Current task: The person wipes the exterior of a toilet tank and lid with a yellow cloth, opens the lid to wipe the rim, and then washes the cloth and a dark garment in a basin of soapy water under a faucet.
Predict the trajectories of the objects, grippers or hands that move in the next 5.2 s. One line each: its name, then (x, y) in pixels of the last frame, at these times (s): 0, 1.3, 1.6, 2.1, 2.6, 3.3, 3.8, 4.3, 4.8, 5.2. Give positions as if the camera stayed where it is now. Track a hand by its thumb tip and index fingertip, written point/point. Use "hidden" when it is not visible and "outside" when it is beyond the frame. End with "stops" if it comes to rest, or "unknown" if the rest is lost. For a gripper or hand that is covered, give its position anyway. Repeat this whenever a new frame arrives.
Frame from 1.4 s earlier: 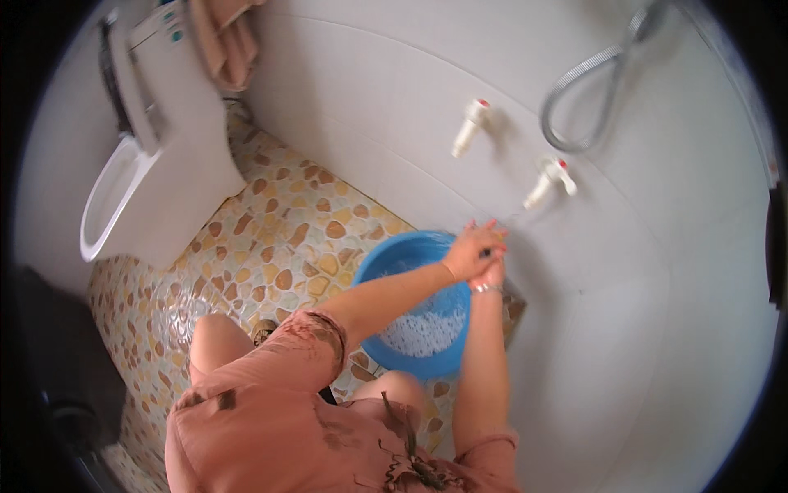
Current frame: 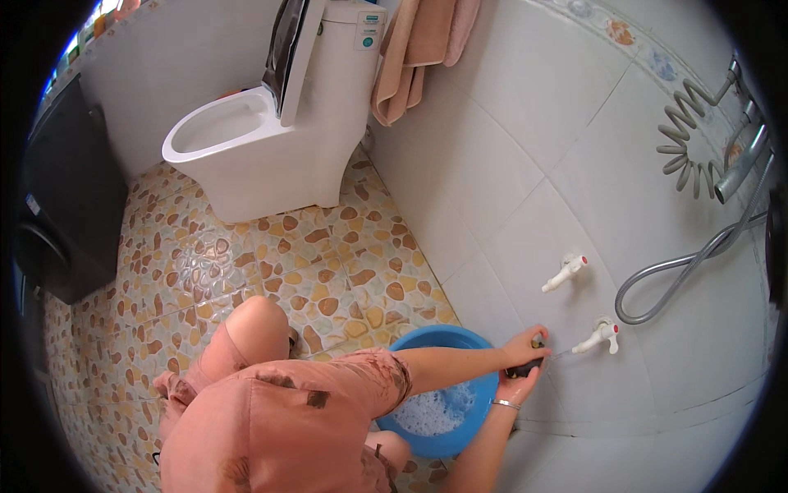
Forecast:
dark grey and yellow cloth: (526, 362) (535, 362) (540, 365) (528, 365) (533, 365) (512, 365) (465, 365) (463, 391) (440, 382) (447, 382)
left hand: (549, 354)/(545, 344) (547, 342)/(546, 345) (542, 352)/(542, 350) (522, 333)/(530, 336) (550, 356)/(548, 346) (534, 354)/(536, 348) (463, 347)/(463, 344) (448, 371)/(478, 359) (435, 373)/(439, 370) (442, 377)/(445, 376)
right hand: (548, 358)/(538, 344) (549, 362)/(544, 356) (554, 365)/(562, 359) (553, 359)/(556, 353) (567, 360)/(576, 350) (504, 371)/(518, 362) (481, 373)/(489, 365) (469, 386)/(468, 378) (433, 384)/(445, 379) (436, 386)/(452, 375)

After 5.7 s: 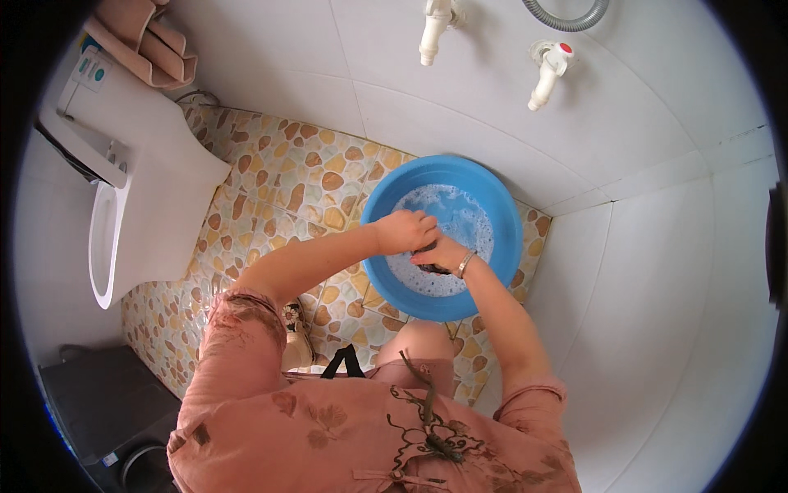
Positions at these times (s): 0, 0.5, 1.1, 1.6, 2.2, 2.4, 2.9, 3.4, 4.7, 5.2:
dark grey and yellow cloth: (430, 255) (418, 238) (418, 242) (427, 234) (426, 235) (499, 233) (514, 262) (405, 182) (103, 203) (48, 188)
blue plastic basin: (441, 238) (441, 238) (441, 238) (441, 238) (441, 238) (436, 237) (425, 246) (276, 257) (100, 297) (80, 283)
left hand: (419, 238)/(435, 230) (409, 240)/(410, 235) (392, 210)/(447, 220) (443, 195)/(453, 191) (417, 200)/(420, 200) (392, 194)/(384, 187) (361, 230)/(357, 219) (217, 294)/(212, 286) (101, 326)/(106, 318) (114, 324)/(121, 317)
right hand: (413, 258)/(414, 251) (423, 243)/(426, 227) (448, 252)/(401, 254) (414, 240)/(417, 240) (426, 240)/(436, 231) (481, 242)/(504, 228) (496, 251)/(501, 260) (364, 194)/(390, 193) (95, 214)/(113, 213) (45, 193)/(56, 192)

